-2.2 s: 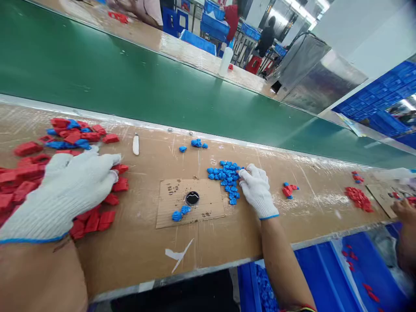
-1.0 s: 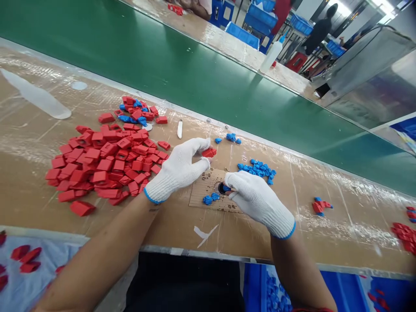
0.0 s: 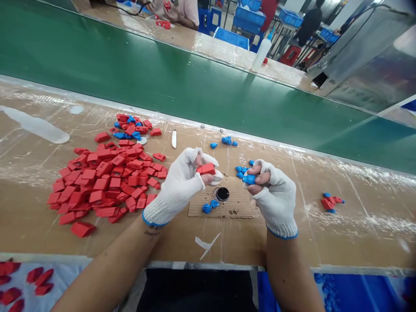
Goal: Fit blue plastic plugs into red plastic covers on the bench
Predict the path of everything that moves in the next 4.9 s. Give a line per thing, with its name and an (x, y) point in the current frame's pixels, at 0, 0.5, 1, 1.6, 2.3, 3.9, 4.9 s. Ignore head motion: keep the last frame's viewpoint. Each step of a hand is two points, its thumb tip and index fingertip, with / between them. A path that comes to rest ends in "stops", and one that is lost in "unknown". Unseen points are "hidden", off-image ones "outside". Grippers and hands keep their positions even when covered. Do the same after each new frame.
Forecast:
red plastic cover: (206, 169) (223, 186) (226, 189) (224, 190) (303, 187) hidden (323, 207)
blue plastic plug: (249, 179) (240, 186) (239, 185) (232, 191) (322, 187) hidden (319, 202)
red plastic cover: (159, 157) (159, 157) (159, 157) (159, 157) (159, 157) (172, 149) (196, 161)
left hand: (215, 176)/(200, 166) (230, 192)/(214, 186) (229, 181)/(224, 184) (223, 182)/(222, 189) (209, 165)/(210, 159) (177, 151)/(175, 149) (194, 166)/(204, 155)
right hand: (246, 183)/(255, 186) (238, 191)/(246, 193) (238, 189)/(241, 196) (231, 194)/(235, 206) (315, 189)/(268, 180) (293, 202)/(291, 196) (234, 197)/(238, 206)

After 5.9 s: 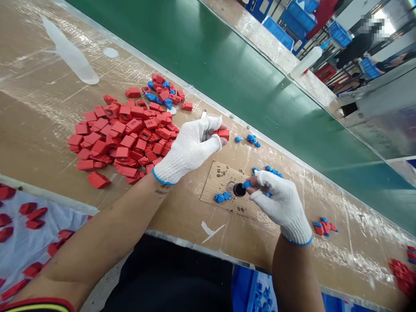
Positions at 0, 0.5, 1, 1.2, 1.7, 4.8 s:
red plastic cover: (222, 134) (233, 160) (234, 182) (232, 183) (231, 181) hidden
blue plastic plug: (247, 185) (276, 182) (272, 188) (269, 189) (265, 187) (313, 235)
left hand: (224, 139)/(226, 134) (240, 167)/(237, 159) (254, 190)/(251, 182) (258, 190)/(252, 183) (268, 188)/(251, 181) unknown
right hand: (251, 186)/(256, 193) (274, 185)/(284, 187) (269, 193)/(283, 193) (265, 195)/(279, 194) (264, 191)/(269, 195) (313, 236)/(320, 234)

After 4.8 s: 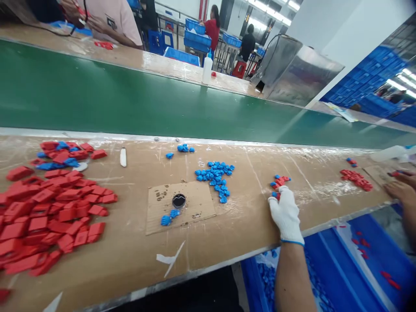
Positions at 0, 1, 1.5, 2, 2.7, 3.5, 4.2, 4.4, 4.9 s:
red plastic cover: hidden hidden hidden hidden (118, 191) (139, 161) (138, 161) (137, 161) (156, 171)
blue plastic plug: hidden hidden hidden hidden (228, 167) (187, 192) (183, 193) (185, 191) (196, 172)

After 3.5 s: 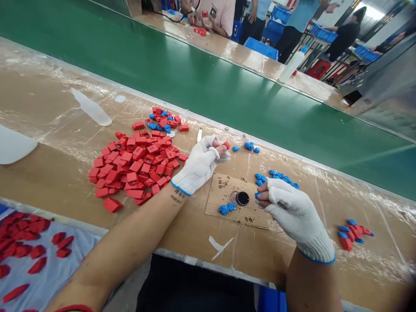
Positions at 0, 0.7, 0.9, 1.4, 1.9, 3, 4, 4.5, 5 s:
red plastic cover: (226, 146) (223, 146) (222, 145) (240, 162) (253, 184) (259, 185) hidden hidden hidden
blue plastic plug: (258, 195) (248, 192) (248, 190) (285, 182) (275, 187) (269, 187) hidden hidden hidden
red plastic cover: (183, 157) (183, 157) (183, 157) (183, 157) (183, 157) (183, 157) (188, 159) (190, 161) (198, 159)
left hand: (230, 148)/(217, 147) (226, 146)/(213, 150) (226, 144)/(213, 149) (245, 166)/(241, 157) (258, 193)/(255, 184) (262, 194)/(250, 191) (210, 153)/(211, 149) (190, 161)/(193, 163) unknown
right hand: (262, 199)/(260, 206) (252, 192)/(258, 196) (252, 192)/(258, 196) (281, 184)/(287, 185) (270, 192)/(279, 193) (263, 191)/(266, 192) unknown

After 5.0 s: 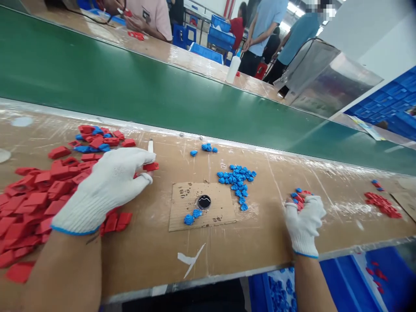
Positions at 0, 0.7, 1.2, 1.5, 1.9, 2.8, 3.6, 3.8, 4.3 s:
red plastic cover: (149, 174) (159, 169) (162, 170) (163, 170) (161, 171) (196, 186) (198, 192) (198, 194) (203, 199)
blue plastic plug: hidden (254, 195) (207, 198) (206, 199) (207, 199) (217, 185) (210, 193) (208, 194) (212, 201)
right hand: (284, 198)/(291, 196) (254, 198)/(255, 199) (215, 200)/(217, 211) (212, 199)/(217, 208) (210, 199)/(219, 205) (218, 188)/(224, 191) (213, 194)/(214, 206) (211, 193)/(214, 210) (207, 207)/(198, 205)

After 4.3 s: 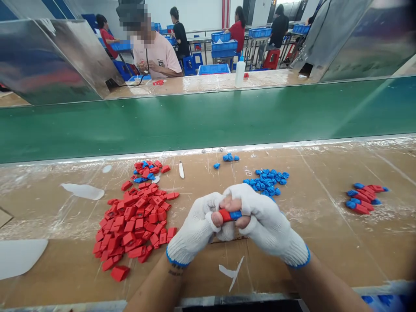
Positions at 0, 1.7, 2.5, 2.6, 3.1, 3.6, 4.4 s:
red plastic cover: (172, 196) hidden (189, 186) (188, 186) (189, 186) (188, 187) (213, 201)
blue plastic plug: hidden hidden hidden hidden (240, 207) (235, 210) (244, 195)
right hand: (230, 222)/(223, 220) (406, 203)/(400, 199) (289, 178)/(287, 180) (292, 180)/(290, 181) (251, 210)/(253, 224) (245, 207)/(239, 209) (243, 200)/(248, 197)

